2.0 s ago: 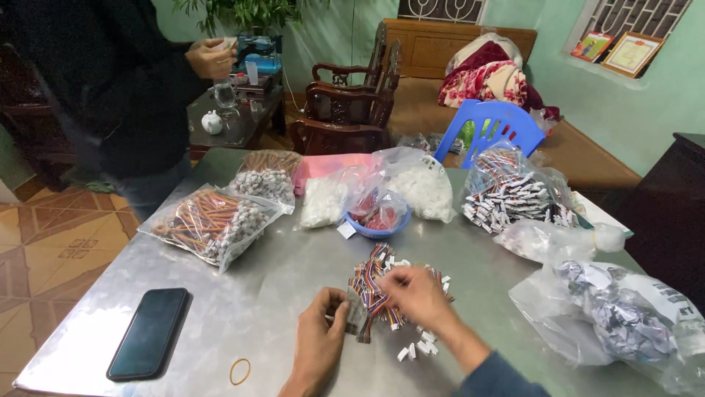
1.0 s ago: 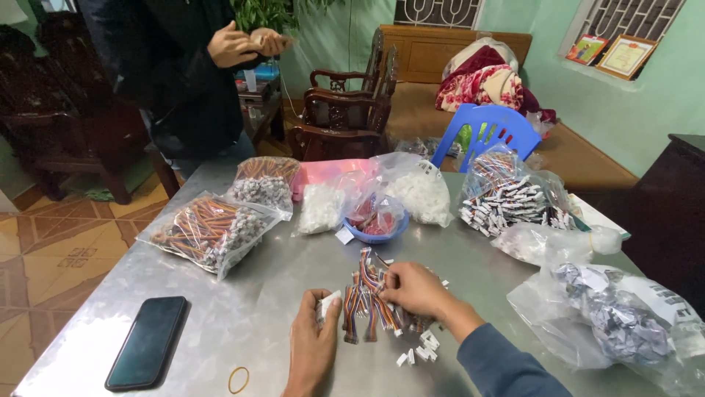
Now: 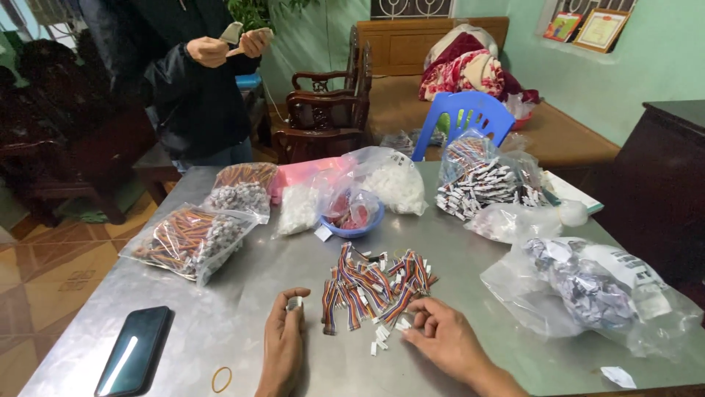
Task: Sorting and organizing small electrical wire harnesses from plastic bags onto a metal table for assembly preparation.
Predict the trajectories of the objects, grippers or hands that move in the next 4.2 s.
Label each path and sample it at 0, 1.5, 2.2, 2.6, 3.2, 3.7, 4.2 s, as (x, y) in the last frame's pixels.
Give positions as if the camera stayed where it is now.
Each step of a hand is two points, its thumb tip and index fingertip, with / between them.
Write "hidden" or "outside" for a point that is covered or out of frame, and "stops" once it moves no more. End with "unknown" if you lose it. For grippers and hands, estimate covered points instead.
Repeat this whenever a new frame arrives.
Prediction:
small pale folded paper slip: (295, 303) (296, 323) (304, 320) (306, 317) (302, 320) stops
left hand: (300, 311)/(313, 295) (316, 314)/(317, 319) (321, 318)/(321, 319) (322, 318)/(319, 318) (314, 312)/(316, 319) stops
right hand: (406, 336)/(406, 317) (408, 339)/(407, 337) (357, 254)/(361, 256) (336, 260)/(345, 263) (360, 258)/(358, 260) (379, 273)/(381, 274) (397, 283)/(402, 285)

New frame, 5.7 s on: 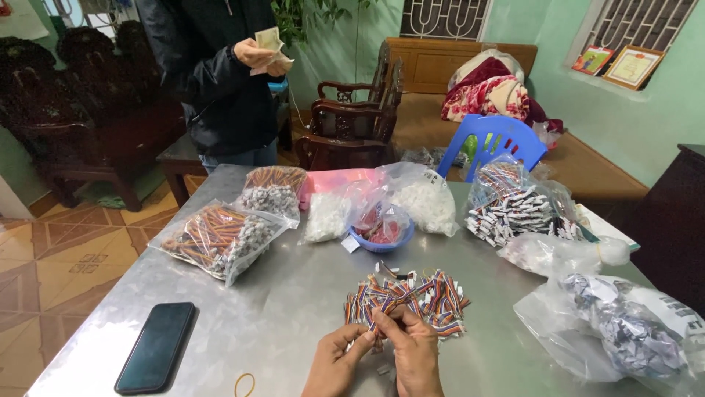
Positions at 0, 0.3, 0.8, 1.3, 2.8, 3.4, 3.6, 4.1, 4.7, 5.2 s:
pile of multicolored wire harnesses: (404, 300) (404, 300) (404, 300) (404, 300) (421, 302) (419, 304) (412, 301) (401, 297) (387, 303) (383, 308)
left hand: (373, 334)/(375, 348) (375, 334)/(378, 347) (328, 327)/(344, 310) (228, 330)/(220, 300) (413, 325)/(391, 316) (399, 373)/(365, 295) (394, 360)/(361, 299) (378, 342)/(363, 296) (378, 342)/(367, 316) (372, 337)/(364, 323)
right hand: (376, 313)/(380, 319) (376, 312)/(377, 320) (389, 307)/(392, 307) (480, 380)/(474, 368) (478, 375)/(476, 374) (471, 345)/(473, 318) (447, 332)/(445, 326) (435, 321)/(435, 321) (384, 271)/(384, 274) (379, 276)/(385, 281)

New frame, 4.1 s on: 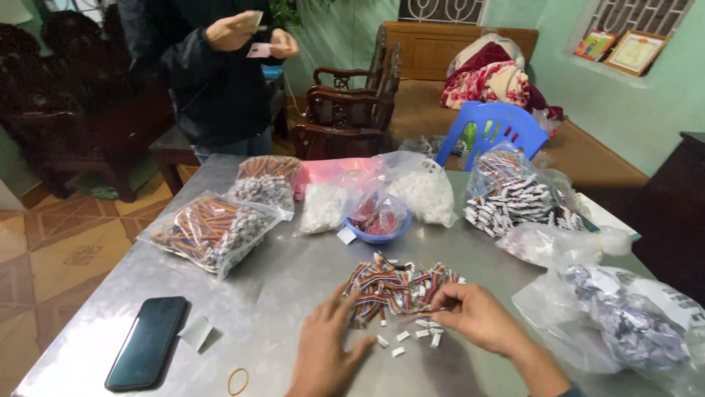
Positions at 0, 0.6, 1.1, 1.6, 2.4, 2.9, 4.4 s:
pile of multicolored wire harnesses: (399, 291) (383, 297) (377, 303) (381, 310) (387, 304) stops
left hand: (376, 337)/(360, 290) (375, 337)/(364, 311) (369, 332)/(361, 318) (359, 330)/(356, 310) (339, 310)/(341, 308) (348, 316)/(350, 313) (375, 326)/(376, 337)
right hand: (433, 315)/(434, 315) (381, 263)/(381, 266) (376, 269)/(382, 274) (393, 263)/(392, 266) (386, 325)/(385, 315) (417, 284)/(417, 284) (373, 306)/(378, 319)

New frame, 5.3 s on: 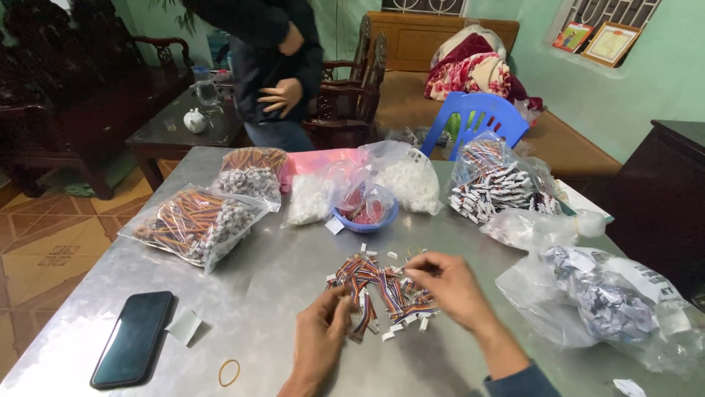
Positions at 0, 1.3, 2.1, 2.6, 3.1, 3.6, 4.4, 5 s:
left hand: (350, 301)/(357, 294) (384, 327)/(380, 320) (373, 317)/(369, 332) (355, 306)/(357, 320) (351, 307)/(353, 301) (366, 310)/(365, 294) (368, 309)/(368, 326) (359, 305)/(362, 316)
right hand: (405, 275)/(402, 277) (393, 310)/(394, 305) (371, 309)/(380, 320) (413, 261)/(404, 268) (430, 275)/(433, 274) (390, 302)/(390, 307) (365, 294)/(380, 314) (416, 249)/(410, 253)

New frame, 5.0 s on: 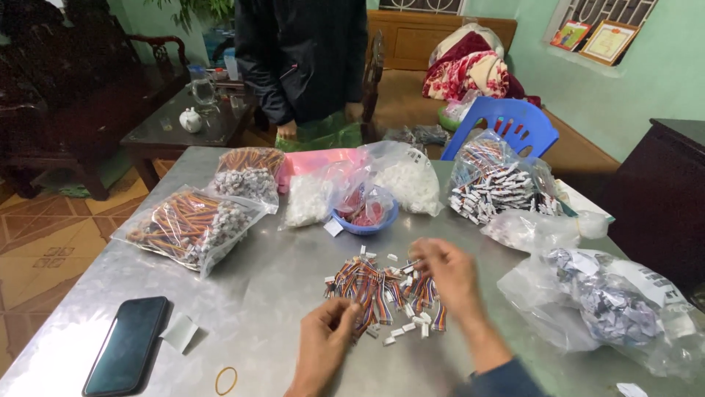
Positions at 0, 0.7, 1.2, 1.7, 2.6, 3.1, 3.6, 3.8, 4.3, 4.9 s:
left hand: (357, 309)/(360, 320) (364, 312)/(364, 280) (365, 314)/(371, 320) (368, 318)/(368, 331) (355, 309)/(357, 302) (385, 331)/(381, 327) (368, 322)/(360, 336) (370, 320)/(366, 334) (371, 318)/(374, 332) (353, 309)/(347, 288)
right hand: (415, 251)/(409, 256) (416, 291)/(414, 303) (360, 309)/(362, 315) (370, 293)/(389, 311) (447, 312)/(450, 303) (396, 303)/(396, 300) (367, 315)/(375, 324) (365, 306)/(372, 319) (378, 283)/(384, 298) (420, 281)/(422, 271)

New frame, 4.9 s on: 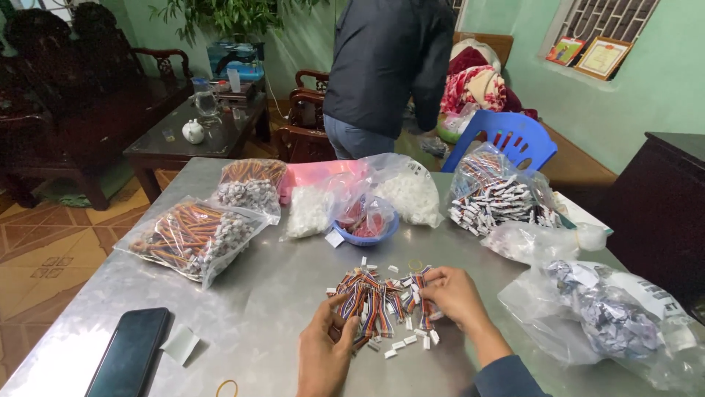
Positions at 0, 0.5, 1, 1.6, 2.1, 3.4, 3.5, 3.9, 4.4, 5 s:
pile of multicolored wire harnesses: (380, 300) (380, 300) (380, 300) (380, 300) (403, 302) (373, 307) (373, 307) (373, 307) (371, 309) (367, 308)
short dark wire harness: hidden hidden hidden hidden (336, 286) (311, 270) (286, 264) (229, 286) stops
thin yellow rubber band: (415, 267) (415, 267) (415, 267) (415, 267) (415, 267) (415, 267) (415, 267) (415, 267) (411, 253) (407, 237)
left hand: (355, 320)/(350, 298) (361, 322)/(363, 309) (369, 328)/(365, 341) (354, 327)/(352, 337) (383, 341)/(363, 299) (311, 283)/(311, 286) (287, 278)/(288, 279) (357, 355)/(309, 287) (382, 380)/(327, 300) (380, 373)/(323, 297)
right hand: (422, 292)/(424, 282) (417, 281)/(413, 263) (369, 317)/(373, 324) (418, 274)/(418, 282) (422, 305)/(422, 298) (417, 336)/(429, 290) (418, 335)/(429, 291) (426, 300)/(438, 273) (368, 275)/(371, 254) (397, 259)/(399, 260)

